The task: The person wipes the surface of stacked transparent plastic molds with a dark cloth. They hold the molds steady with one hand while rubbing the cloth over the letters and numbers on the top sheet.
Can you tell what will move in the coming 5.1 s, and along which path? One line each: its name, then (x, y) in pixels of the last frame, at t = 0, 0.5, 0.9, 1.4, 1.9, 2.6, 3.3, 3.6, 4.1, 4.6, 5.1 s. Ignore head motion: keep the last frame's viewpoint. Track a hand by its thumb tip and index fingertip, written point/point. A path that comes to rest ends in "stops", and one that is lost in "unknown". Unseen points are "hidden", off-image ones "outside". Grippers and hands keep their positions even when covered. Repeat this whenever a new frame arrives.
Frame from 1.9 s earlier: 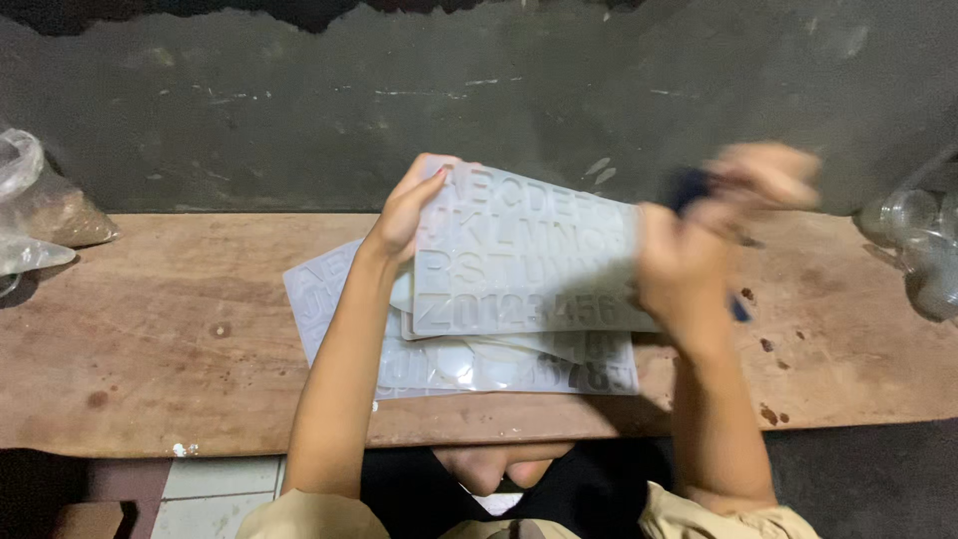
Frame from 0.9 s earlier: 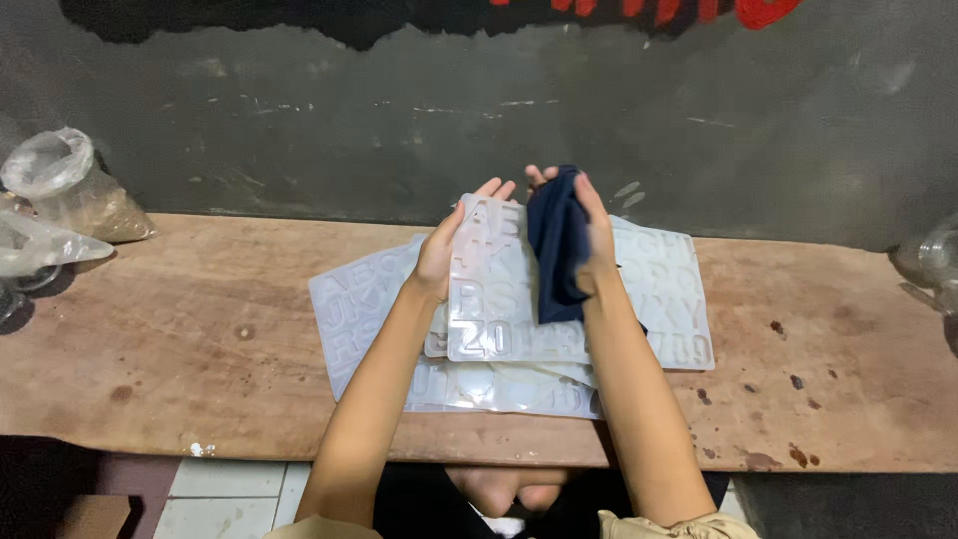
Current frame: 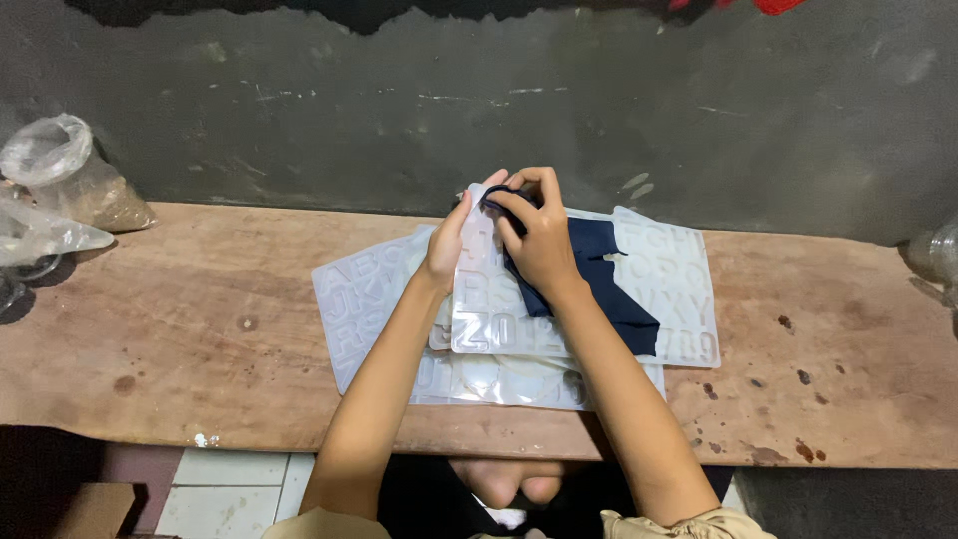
right hand: (503, 207)/(492, 199) (497, 211)/(485, 208) (504, 207)/(491, 197) (497, 218)/(495, 216) (500, 222)/(501, 224) (519, 204)/(518, 195) (497, 222)/(492, 204) (504, 220)/(492, 211) (505, 218)/(499, 200) (512, 223)/(512, 224) (513, 221)/(509, 225)

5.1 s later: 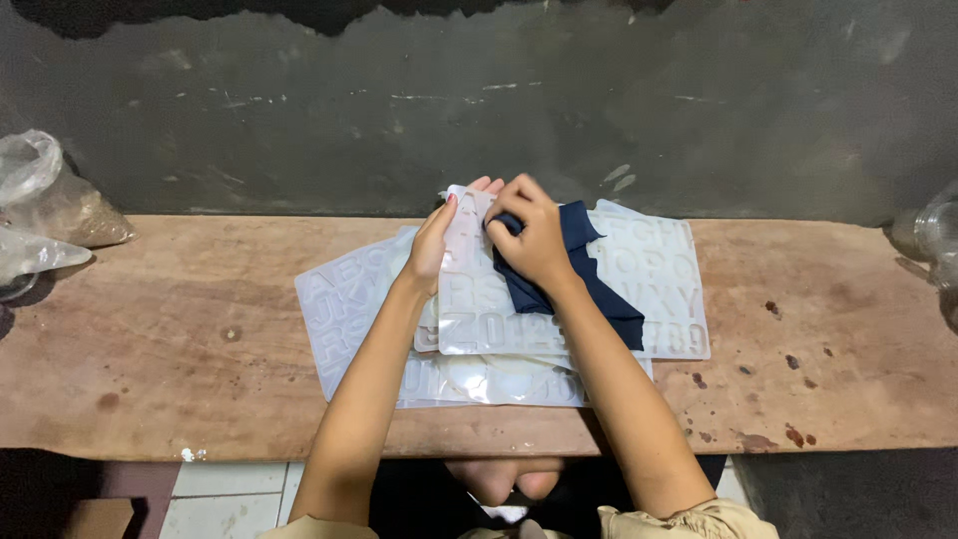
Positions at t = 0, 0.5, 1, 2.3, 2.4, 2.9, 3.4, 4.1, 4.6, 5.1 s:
dark blue cloth: (582, 266) (583, 266) (579, 263) (582, 265) (545, 273) (606, 253) (602, 252) (606, 253) (608, 248) (610, 255)
left hand: (457, 196)/(486, 179) (459, 194)/(491, 178) (446, 193)/(483, 179) (449, 193)/(485, 180) (445, 193)/(482, 180) (468, 199)/(487, 186) (474, 193)/(489, 199) (477, 185)/(491, 197) stops
right hand: (492, 219)/(488, 223) (498, 204)/(489, 195) (473, 234)/(459, 220) (502, 212)/(497, 213) (539, 193)/(528, 195) (517, 202)/(511, 182) (495, 233)/(492, 227) (503, 210)/(495, 205) (499, 224)/(495, 212) (520, 213)/(521, 205)

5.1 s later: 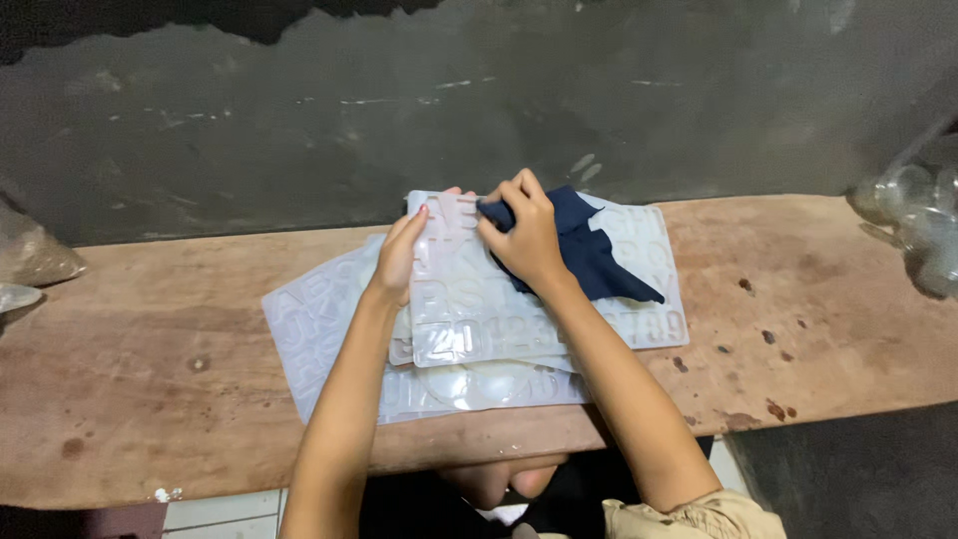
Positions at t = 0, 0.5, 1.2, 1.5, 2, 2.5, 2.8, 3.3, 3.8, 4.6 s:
dark blue cloth: (582, 250) (581, 250) (583, 252) (580, 250) (583, 252) (579, 248) (580, 250) (592, 259) (589, 255) (566, 270)
left hand: (440, 190)/(456, 199) (437, 193)/(462, 200) (437, 203)/(467, 192) (437, 195)/(464, 195) (443, 196)/(468, 198) (437, 195)/(462, 196) (440, 195)/(462, 200) (434, 201)/(458, 187) stops
right hand: (488, 215)/(488, 206) (485, 202)/(480, 199) (485, 216)/(492, 215) (475, 222)/(479, 212) (484, 210)/(490, 220) (464, 228)/(467, 225) (460, 230)/(478, 233) (522, 183)/(532, 194) (494, 227)/(492, 228) (542, 208)/(544, 208)

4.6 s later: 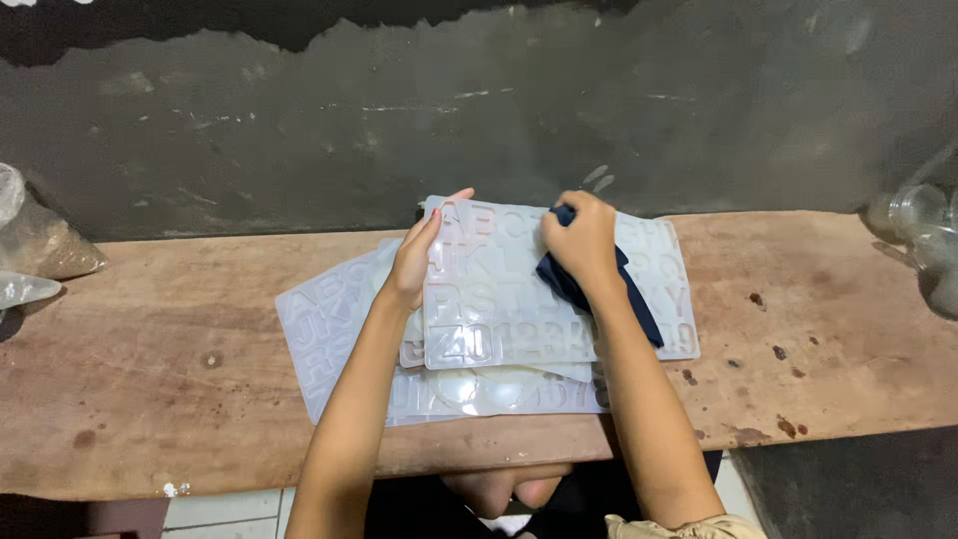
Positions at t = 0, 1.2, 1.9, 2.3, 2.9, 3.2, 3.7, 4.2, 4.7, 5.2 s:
dark blue cloth: (576, 279) (609, 267) stops
right hand: (554, 217)/(556, 217) (530, 218)/(530, 207) (528, 226)/(515, 233) (526, 219)/(513, 219) (527, 225)/(521, 215) (533, 224)/(510, 224) (543, 228)/(527, 233) (543, 213)/(527, 206) (528, 227)/(526, 232) (544, 215)/(532, 207)

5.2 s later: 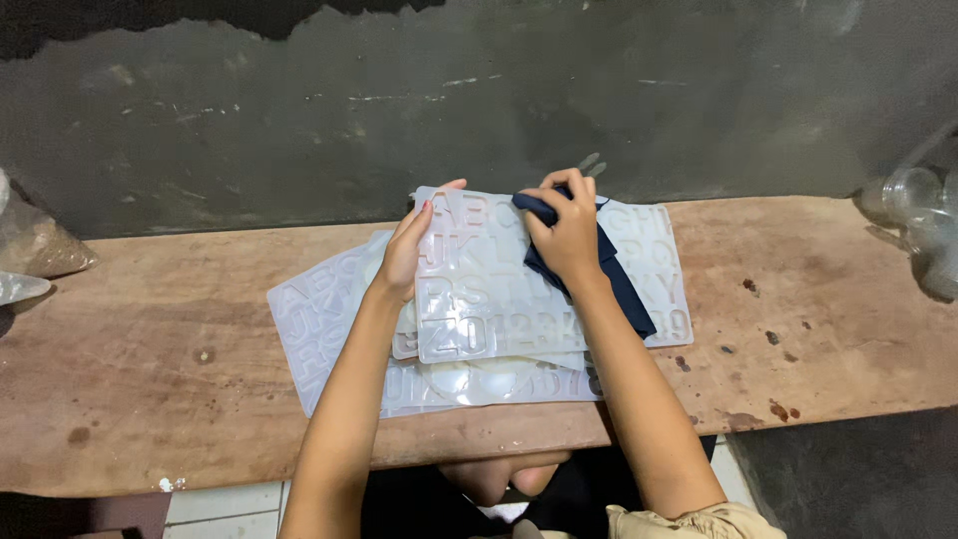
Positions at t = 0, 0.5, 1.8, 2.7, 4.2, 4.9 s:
dark blue cloth: (605, 259) (604, 257) (601, 254) (602, 254) (600, 297) (600, 255)
translucent alphabet and number mold: (551, 274) (550, 273) (549, 273) (550, 272) (514, 278) (510, 295)
left hand: (432, 203)/(462, 182) (432, 204)/(463, 182) (433, 202)/(464, 181) (434, 202)/(464, 181) (374, 197)/(423, 183) (403, 241)/(397, 205)
right hand: (535, 204)/(523, 197) (524, 198)/(523, 185) (512, 213)/(511, 208) (524, 215)/(522, 205) (572, 235)/(578, 214) (486, 229)/(496, 222)

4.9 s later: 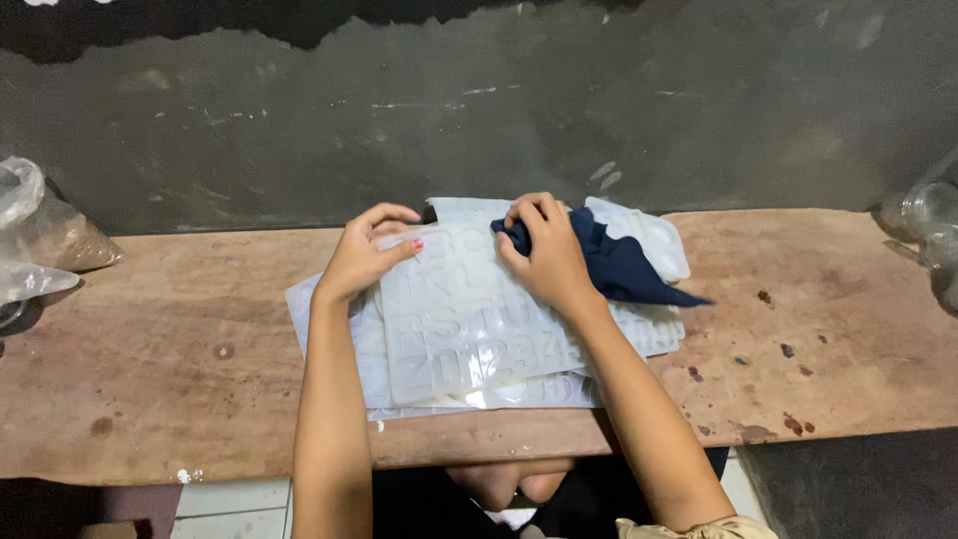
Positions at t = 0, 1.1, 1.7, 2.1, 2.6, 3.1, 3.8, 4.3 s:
left hand: (420, 245)/(415, 210) (482, 246)/(475, 223) (482, 251)/(478, 224) (483, 250)/(477, 224) (482, 249)/(478, 223) (482, 249)/(478, 223) (485, 254)/(486, 223) (484, 253)/(486, 220)
right hand: (502, 235)/(512, 229) (512, 239)/(504, 233) (502, 244)/(494, 235) (506, 239)/(500, 227) (514, 236)/(507, 224) (502, 250)/(503, 250) (500, 235)/(498, 230) (516, 242)/(526, 232)

